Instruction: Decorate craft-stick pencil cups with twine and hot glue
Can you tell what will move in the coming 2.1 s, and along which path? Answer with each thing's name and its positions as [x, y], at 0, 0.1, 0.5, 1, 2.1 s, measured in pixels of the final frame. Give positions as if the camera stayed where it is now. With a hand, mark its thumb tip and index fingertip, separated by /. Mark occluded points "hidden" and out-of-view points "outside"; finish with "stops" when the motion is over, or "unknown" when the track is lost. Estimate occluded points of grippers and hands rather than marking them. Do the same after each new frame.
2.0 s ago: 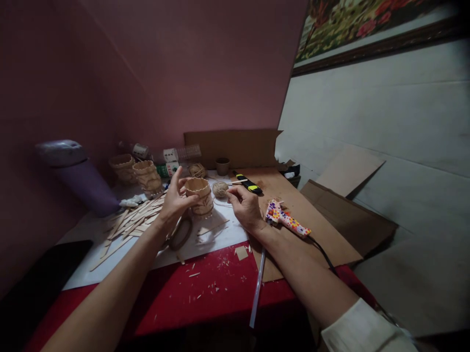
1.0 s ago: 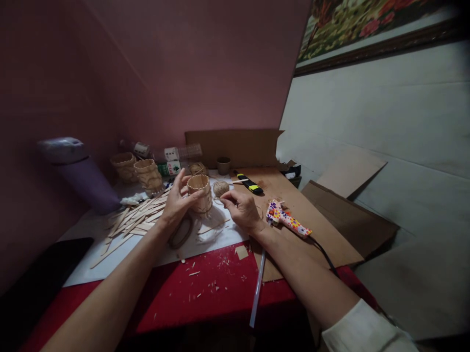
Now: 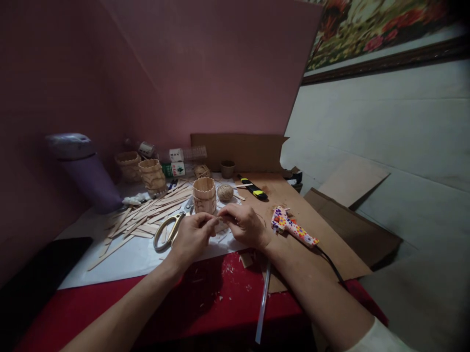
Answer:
left hand: [222, 219]/[218, 227] [225, 220]/[218, 229] [224, 224]/[218, 228] [225, 225]/[217, 228] [213, 218]/[209, 225]
right hand: [224, 217]/[218, 221] [224, 219]/[219, 223] [219, 220]/[218, 222] [223, 214]/[224, 215] [226, 209]/[231, 214]

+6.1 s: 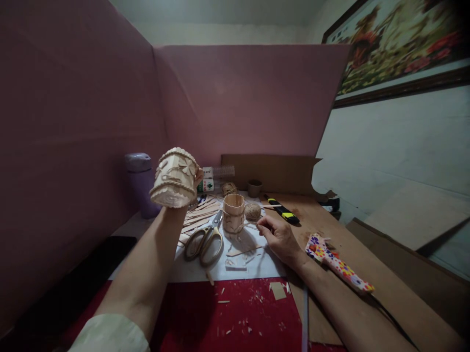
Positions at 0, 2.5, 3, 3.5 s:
decorated craft-stick cup: [175, 178] [171, 189] [173, 190] [177, 194]
left hand: [180, 157]/[188, 168] [177, 164]/[174, 166] [177, 167]/[174, 170] [187, 162]/[182, 165]

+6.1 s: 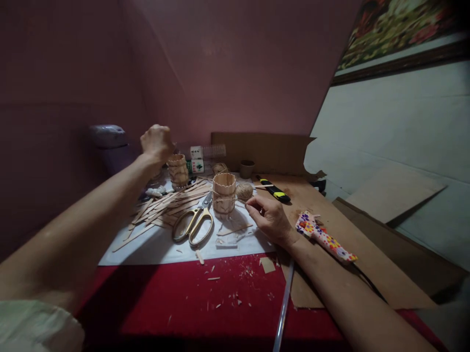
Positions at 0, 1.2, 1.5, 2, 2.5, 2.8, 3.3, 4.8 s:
short length of twine: [245, 205] [255, 196] [256, 195] [250, 201] [237, 202] [235, 207] [234, 211] [235, 212]
left hand: [179, 139]/[178, 139] [224, 185]/[225, 189] [220, 182]/[221, 182] [227, 200]/[224, 195] [219, 197]/[218, 206] [225, 204]/[223, 214] [232, 210]/[231, 217] [229, 212]/[224, 222]
right hand: [248, 206]/[247, 212] [256, 197]/[255, 202] [258, 195]/[257, 200] [252, 201]/[252, 208] [260, 189]/[249, 201] [248, 198]/[241, 206] [237, 212]/[238, 217] [238, 211]/[240, 217]

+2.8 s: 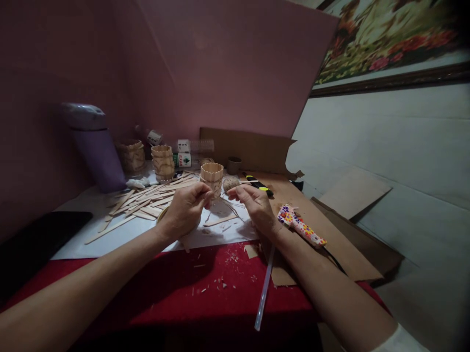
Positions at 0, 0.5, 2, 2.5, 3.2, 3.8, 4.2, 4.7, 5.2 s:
short length of twine: [222, 197] [221, 201] [222, 201] [223, 201] [222, 199] [229, 199] [231, 199] [219, 203] [220, 202]
left hand: [213, 193]/[210, 204] [219, 199]/[218, 206] [216, 202]/[211, 212] [215, 201]/[214, 208] [213, 199]/[208, 200] [207, 201]/[210, 194] [202, 196]/[206, 192] [219, 202]/[219, 199] [220, 202]/[217, 209]
right hand: [235, 187]/[228, 196] [224, 201]/[225, 207] [224, 201]/[226, 207] [226, 199]/[233, 208] [228, 200]/[232, 204] [233, 198]/[233, 202] [235, 194]/[234, 201] [217, 204]/[220, 206] [220, 201]/[224, 206]

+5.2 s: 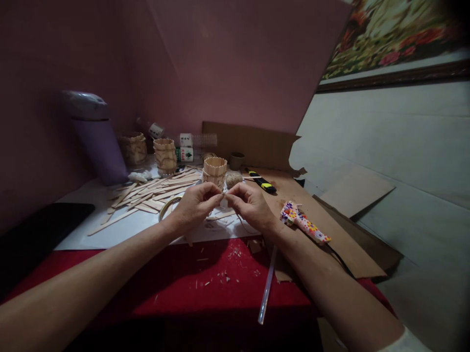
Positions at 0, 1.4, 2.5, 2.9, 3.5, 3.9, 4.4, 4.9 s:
short length of twine: [224, 197] [226, 197] [225, 199] [218, 206] [223, 198] [222, 202] [223, 198] [221, 197]
left hand: [224, 196]/[221, 203] [221, 195]/[224, 198] [219, 199]/[221, 202] [220, 208]/[215, 210] [219, 199]/[220, 203] [222, 202]/[220, 206] [221, 197]/[217, 205] [221, 191]/[213, 205]
right hand: [224, 195]/[228, 200] [226, 198]/[233, 204] [225, 201]/[230, 205] [225, 208]/[224, 214] [223, 200]/[228, 205] [228, 204]/[227, 210] [223, 201]/[225, 206] [224, 199]/[223, 203]

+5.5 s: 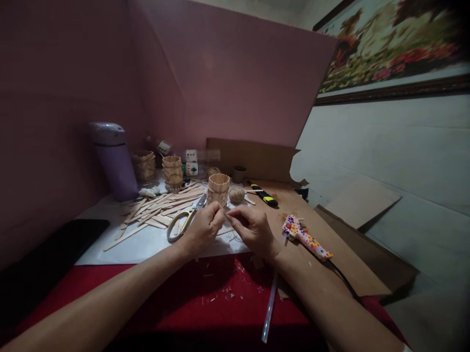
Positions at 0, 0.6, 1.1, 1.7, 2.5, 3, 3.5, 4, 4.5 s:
short length of twine: [225, 213] [225, 213] [224, 213] [224, 212] [224, 215] [224, 215] [239, 212] [240, 210] [242, 208]
left hand: [224, 209]/[217, 221] [225, 207]/[220, 223] [222, 206]/[216, 223] [223, 206]/[218, 224] [224, 206]/[215, 227] [221, 204]/[214, 225] [206, 191]/[200, 188] [221, 198]/[213, 175] [223, 181]/[221, 178]
right hand: [228, 217]/[226, 221] [231, 215]/[227, 218] [231, 217]/[226, 219] [232, 217]/[226, 220] [232, 218]/[227, 222] [232, 218]/[228, 223] [240, 207]/[237, 210] [242, 204]/[238, 208] [244, 204]/[240, 206]

